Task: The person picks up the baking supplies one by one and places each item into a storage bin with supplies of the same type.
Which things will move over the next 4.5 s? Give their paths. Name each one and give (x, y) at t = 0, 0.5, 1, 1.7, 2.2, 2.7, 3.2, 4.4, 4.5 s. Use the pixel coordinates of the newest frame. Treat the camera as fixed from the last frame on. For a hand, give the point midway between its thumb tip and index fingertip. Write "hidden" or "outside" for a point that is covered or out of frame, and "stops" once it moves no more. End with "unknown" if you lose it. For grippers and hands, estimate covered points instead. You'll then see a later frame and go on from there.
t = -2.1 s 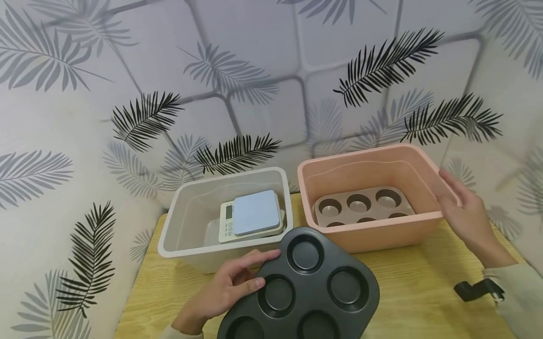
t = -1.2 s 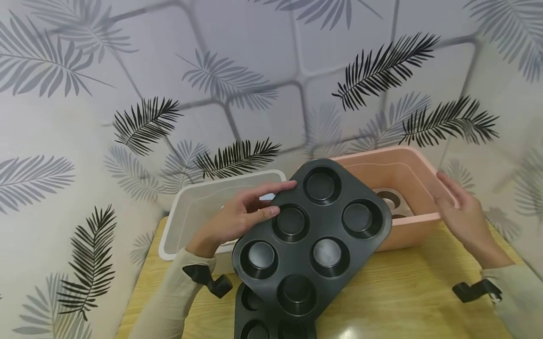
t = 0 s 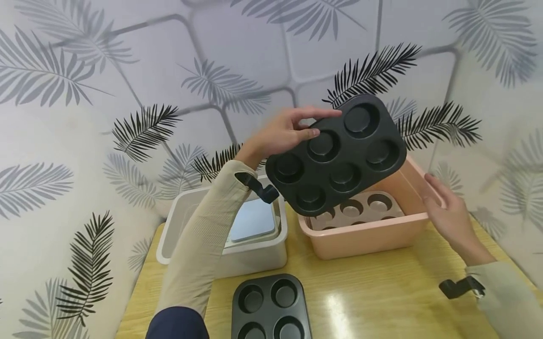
dark six-cup muffin pan: (335, 159) (348, 174) (357, 197) (358, 207) (356, 216) stops
left hand: (327, 127) (345, 146) (358, 169) (364, 183) (359, 184) (330, 183) (302, 190) (253, 250) (250, 260)

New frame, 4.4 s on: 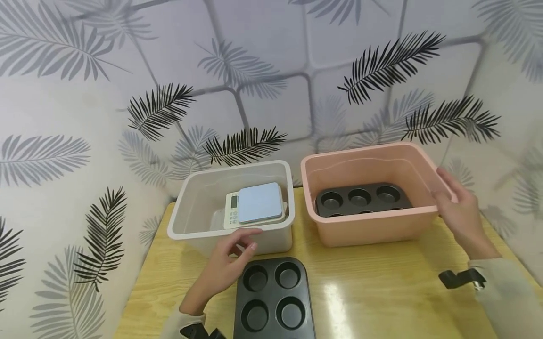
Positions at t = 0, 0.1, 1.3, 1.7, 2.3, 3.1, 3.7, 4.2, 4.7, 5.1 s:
dark six-cup muffin pan: (272, 315) (272, 315) (272, 315) (272, 315) (269, 314) (266, 316) (258, 314) (250, 306) (246, 295) (253, 284)
left hand: (262, 233) (258, 243) (241, 291) unknown

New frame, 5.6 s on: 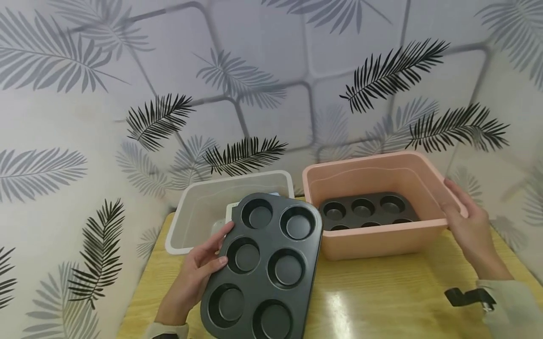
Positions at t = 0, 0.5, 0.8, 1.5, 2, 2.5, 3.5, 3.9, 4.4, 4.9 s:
dark six-cup muffin pan: (264, 263) (285, 235) (297, 218) (317, 184) (330, 169) (346, 161) (367, 184) (373, 200) (373, 209) (367, 216)
left hand: (235, 235) (255, 209) (264, 194) (283, 162) (299, 145) (318, 133) (353, 155) (362, 172) (367, 181) (360, 176)

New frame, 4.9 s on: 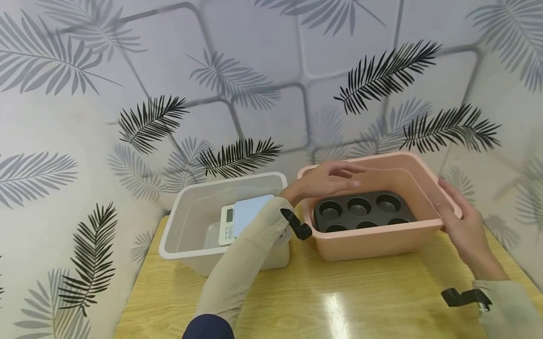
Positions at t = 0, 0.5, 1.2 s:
left hand: (356, 177) (328, 173) unknown

